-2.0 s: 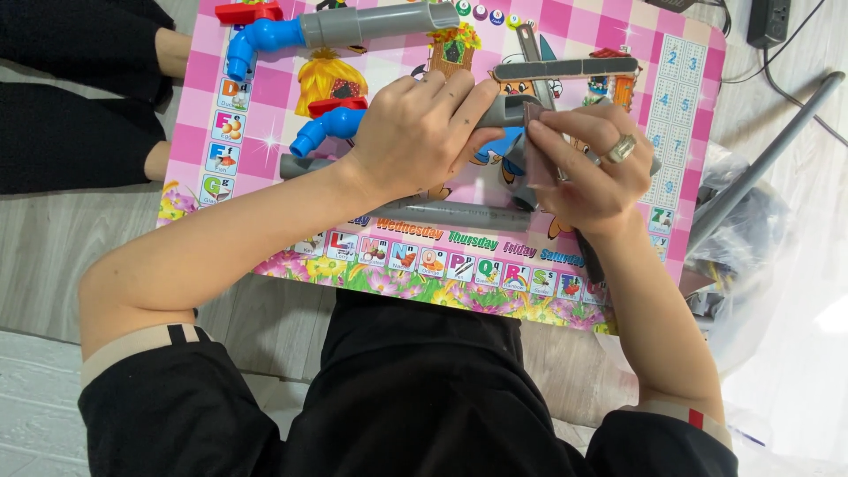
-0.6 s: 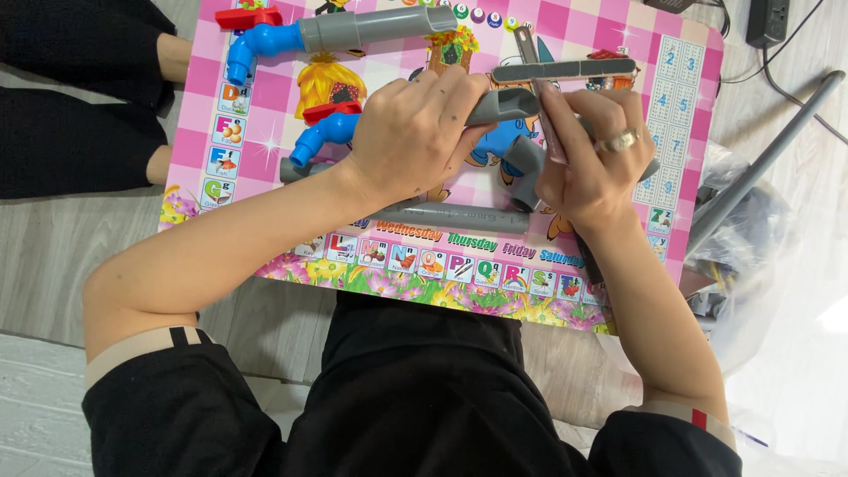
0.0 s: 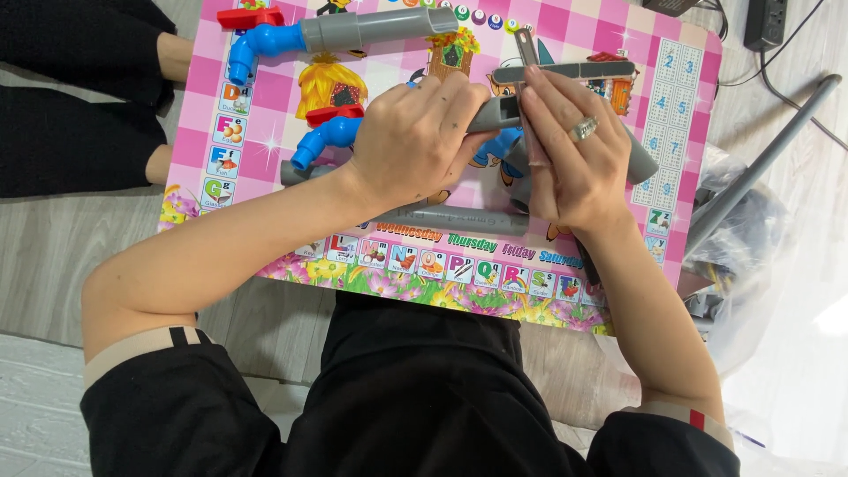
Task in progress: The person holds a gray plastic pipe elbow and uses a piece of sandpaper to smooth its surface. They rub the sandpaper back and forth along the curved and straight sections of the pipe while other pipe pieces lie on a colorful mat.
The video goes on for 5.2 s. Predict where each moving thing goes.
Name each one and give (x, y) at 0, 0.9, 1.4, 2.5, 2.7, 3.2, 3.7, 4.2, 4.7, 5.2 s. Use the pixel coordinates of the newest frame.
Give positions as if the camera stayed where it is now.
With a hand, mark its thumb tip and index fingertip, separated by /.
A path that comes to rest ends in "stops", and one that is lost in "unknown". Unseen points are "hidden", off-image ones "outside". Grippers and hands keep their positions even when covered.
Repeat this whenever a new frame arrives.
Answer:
folded brown sandpaper: (530, 130) (544, 123) (526, 134) (535, 121) (538, 114) (537, 126) (528, 132) (570, 106) (535, 135) (539, 139)
right hand: (524, 135)/(519, 91) (536, 103)/(540, 69) (519, 133)/(515, 83) (535, 130)/(537, 66) (539, 126)/(537, 66) (537, 124)/(534, 77) (525, 143)/(524, 85) (571, 120)/(576, 47) (529, 144)/(529, 85) (534, 151)/(533, 87)

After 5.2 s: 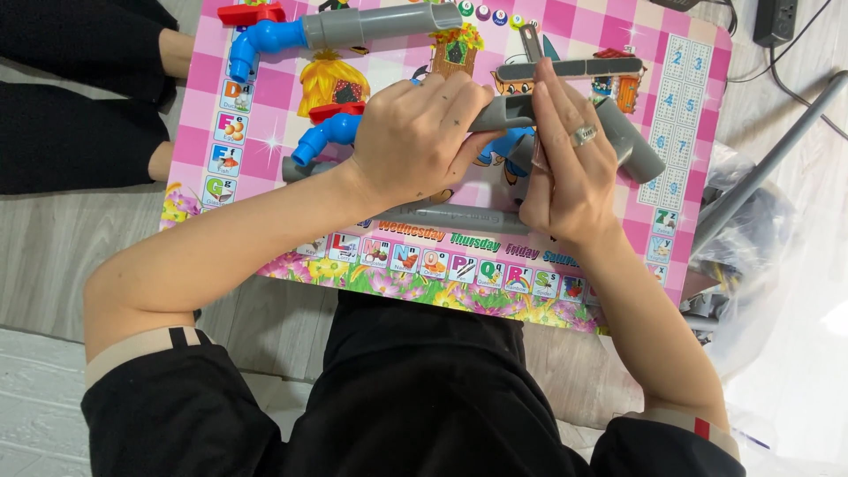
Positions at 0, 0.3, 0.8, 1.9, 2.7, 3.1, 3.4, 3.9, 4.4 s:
folded brown sandpaper: (539, 138) (540, 139) (539, 145) (537, 136) (545, 128) (549, 133) (542, 121) (536, 142) (536, 121)
right hand: (535, 150)/(533, 86) (535, 150)/(534, 86) (534, 159)/(527, 93) (534, 153)/(530, 86) (545, 140)/(539, 74) (541, 133)/(544, 78) (552, 130)/(547, 66) (536, 142)/(533, 93) (540, 138)/(549, 68)

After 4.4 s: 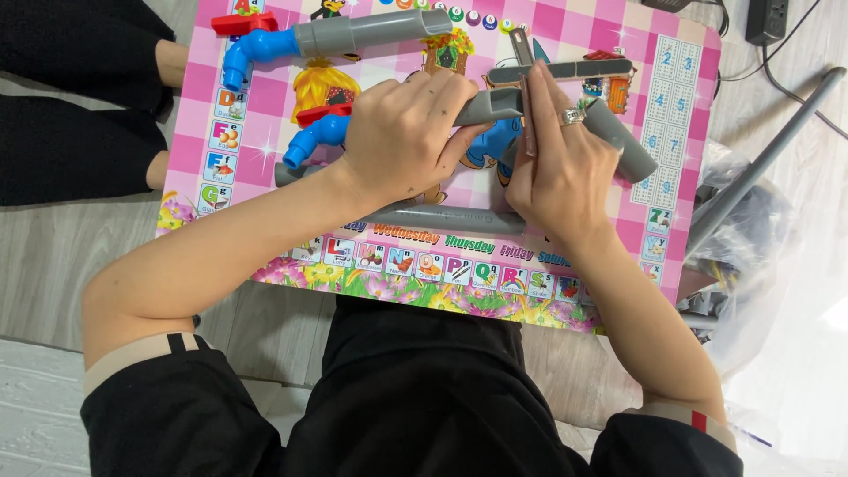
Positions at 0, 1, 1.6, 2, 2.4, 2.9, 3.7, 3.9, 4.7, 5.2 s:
folded brown sandpaper: (529, 119) (527, 133) (528, 145) (523, 124) (527, 130) (527, 129) (525, 123) (521, 126) (515, 132) (552, 110)
left hand: (488, 111)/(470, 88) (489, 125)/(469, 99) (493, 129)/(474, 112) (486, 122)/(469, 94) (484, 127)/(471, 100) (488, 131)/(477, 107) (487, 125)/(476, 84) (482, 127)/(477, 91) (483, 123)/(472, 90) (488, 129)/(471, 95)
right hand: (533, 136)/(540, 67) (532, 151)/(534, 84) (538, 155)/(519, 93) (532, 141)/(527, 75) (534, 141)/(530, 74) (541, 144)/(518, 80) (534, 139)/(534, 77) (531, 135)/(528, 79) (525, 143)/(523, 79) (561, 127)/(545, 78)

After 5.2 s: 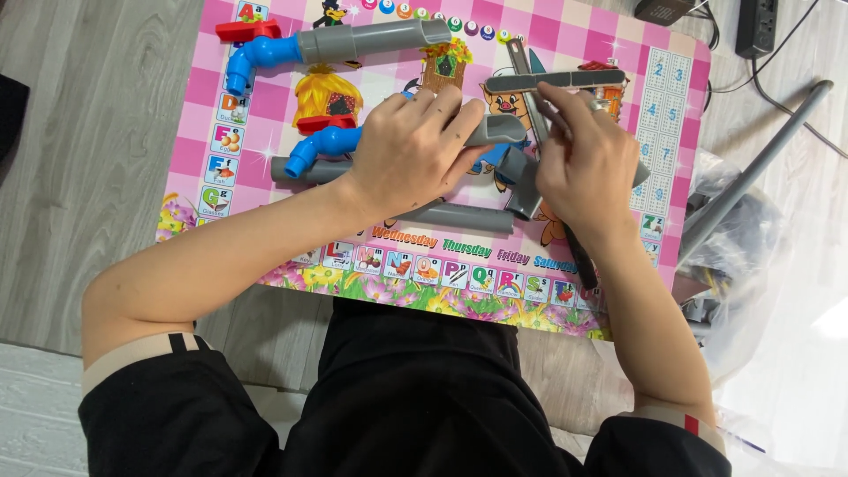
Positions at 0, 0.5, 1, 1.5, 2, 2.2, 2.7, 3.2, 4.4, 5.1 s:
folded brown sandpaper: (551, 117) (528, 137) (535, 131) (538, 127) (525, 126) (518, 145) (524, 146) stops
right hand: (560, 133)/(544, 86) (532, 142)/(524, 92) (539, 116)/(538, 91) (556, 123)/(547, 81) (547, 136)/(537, 79) (524, 130)/(519, 91) (528, 137)/(523, 94) (528, 136)/(526, 90) (534, 144)/(524, 99) (531, 132)/(522, 95)

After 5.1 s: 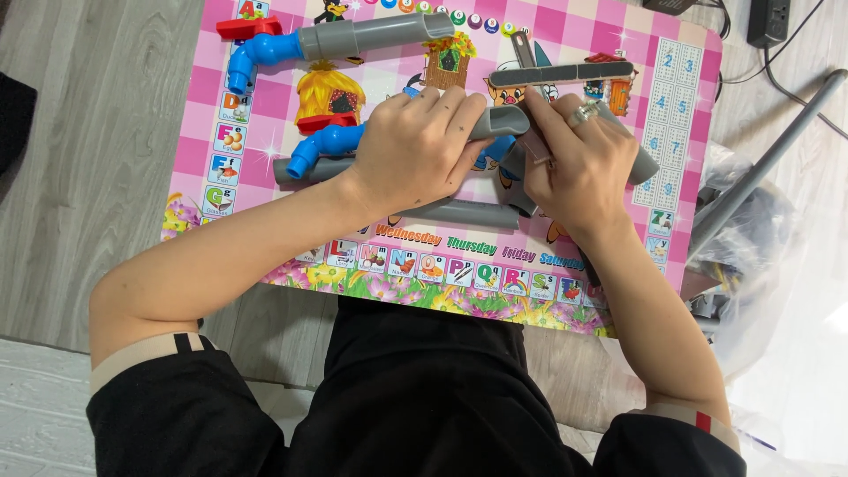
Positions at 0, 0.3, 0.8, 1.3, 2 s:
folded brown sandpaper: (533, 139) (562, 120) (533, 131) (518, 125) (519, 123)
left hand: (486, 129)/(474, 98) (479, 118)/(468, 85) (479, 119)/(465, 86) (490, 148)/(488, 113) (493, 155)/(491, 119)
right hand: (536, 128)/(527, 90) (581, 125)/(561, 86) (537, 141)/(523, 95) (524, 140)/(522, 98) (533, 133)/(525, 102)

